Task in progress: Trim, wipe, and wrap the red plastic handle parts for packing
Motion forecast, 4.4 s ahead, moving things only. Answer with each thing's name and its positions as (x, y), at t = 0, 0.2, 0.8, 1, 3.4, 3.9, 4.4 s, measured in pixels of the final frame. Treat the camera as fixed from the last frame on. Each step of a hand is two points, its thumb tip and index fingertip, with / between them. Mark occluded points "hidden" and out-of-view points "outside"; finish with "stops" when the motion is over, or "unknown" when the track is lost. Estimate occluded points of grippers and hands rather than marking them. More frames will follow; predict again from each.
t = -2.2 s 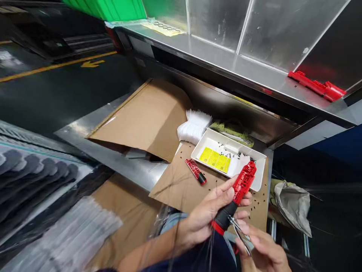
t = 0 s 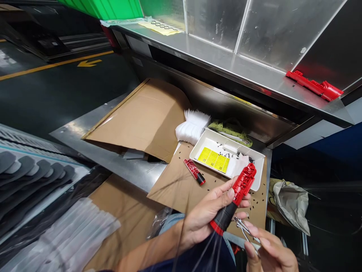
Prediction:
small metal clippers: (246, 231) (242, 234) hidden hidden (244, 230) (246, 231) (298, 233)
left hand: (239, 192)/(248, 182) (239, 192)/(247, 181) (241, 192)/(248, 184) (240, 192)/(247, 184) (243, 190)/(251, 183) (241, 189)/(251, 183) (233, 182)/(247, 189)

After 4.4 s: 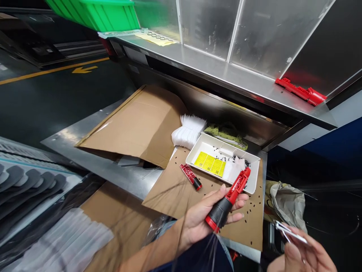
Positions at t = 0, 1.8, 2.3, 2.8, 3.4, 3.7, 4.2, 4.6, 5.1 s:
red and black plastic handle part: (228, 199) hidden hidden (164, 192) (198, 183) (210, 184) (208, 183) (213, 184) (214, 185)
small metal clippers: (291, 234) (225, 198) stops
white folded wipe: (234, 169) (234, 169) (234, 169) (234, 169) (244, 163) (235, 163) (220, 181) (228, 172) (235, 177)
right hand: (281, 239)/(292, 230) (230, 249)/(231, 244) (239, 214)/(240, 211) (243, 171)/(246, 172) (245, 172)/(243, 162) (231, 182)/(227, 165) (225, 190)/(217, 172) (227, 191)/(220, 173) (235, 193)/(224, 181)

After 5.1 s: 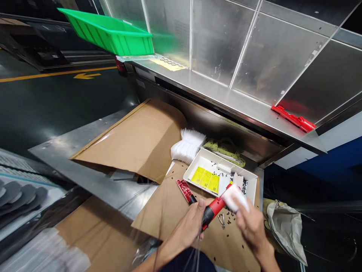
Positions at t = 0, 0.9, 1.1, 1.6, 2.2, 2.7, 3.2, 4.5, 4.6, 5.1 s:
red and black plastic handle part: (215, 207) (214, 208) (209, 210) (209, 211) (207, 208) (205, 209) (209, 211) (174, 206) (160, 211) (168, 204)
red and black plastic handle part: (187, 193) (187, 193) (187, 193) (187, 193) (187, 193) (187, 193) (187, 193) (187, 193) (187, 193) (184, 206)
white folded wipe: (235, 199) (241, 194) (257, 189) (231, 195) (238, 189) (233, 197) (234, 187) (223, 200) (204, 209) (204, 205)
left hand: (204, 199)/(219, 206) (218, 222)/(216, 203) (207, 205)/(215, 199) (208, 207)/(213, 197) (206, 197)/(212, 197) (206, 195)/(211, 196) (208, 199)/(214, 197) (171, 211)/(172, 200) (158, 217)/(158, 207) (166, 212)/(158, 202)
right hand: (235, 217)/(224, 202) (245, 205)/(241, 188) (253, 202)/(251, 185) (239, 206)/(231, 190) (239, 204)/(231, 188) (238, 205)/(227, 191) (235, 201)/(226, 188) (214, 210)/(225, 192) (201, 215)/(209, 199) (196, 214)/(200, 205)

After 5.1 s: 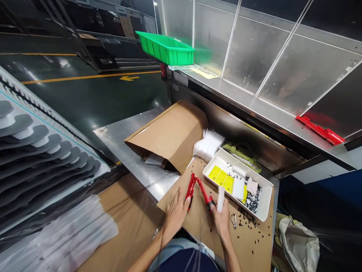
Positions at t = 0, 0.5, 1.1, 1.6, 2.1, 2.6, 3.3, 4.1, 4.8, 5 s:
red and black plastic handle part: (205, 194) (222, 193) (231, 209) (233, 204) (237, 201) (235, 197) (236, 203) (235, 203) (230, 204) (236, 209)
white folded wipe: (221, 199) (258, 212) (251, 195) (254, 194) (255, 196) (246, 203) (248, 193) (257, 193) (258, 197) (251, 189)
left hand: (188, 197)/(181, 188) (222, 193)/(225, 193) (222, 189)/(235, 213) (221, 183)/(240, 207) (226, 192)/(237, 204) (226, 183)/(234, 196) (232, 191)/(235, 206) (229, 189)/(234, 203) (221, 187)/(233, 211) (227, 187)/(236, 212)
right hand: (213, 205)/(216, 198) (248, 216)/(253, 202) (244, 215)/(241, 195) (248, 209)/(245, 191) (250, 214)/(244, 198) (248, 213)/(242, 197) (245, 210)/(241, 194) (259, 204)/(255, 189) (259, 208)/(254, 192) (255, 204)/(247, 189)

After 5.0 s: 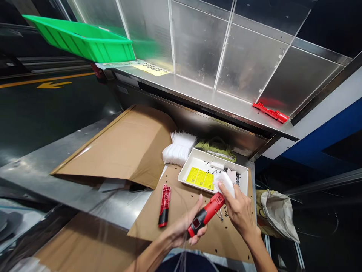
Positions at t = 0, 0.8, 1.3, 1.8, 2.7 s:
red and black plastic handle part: (207, 213) (202, 210) (203, 201) (200, 211) (204, 217)
white folded wipe: (224, 184) (226, 191) (228, 180) (222, 187) (232, 185)
left hand: (200, 191)/(214, 212) (199, 192)/(205, 214) (202, 200)/(190, 217) (200, 196)/(205, 213) (199, 208)/(205, 218)
right hand: (230, 198)/(221, 186) (229, 196)/(221, 183) (223, 201)/(218, 185) (222, 199)/(217, 184) (232, 196)/(229, 181)

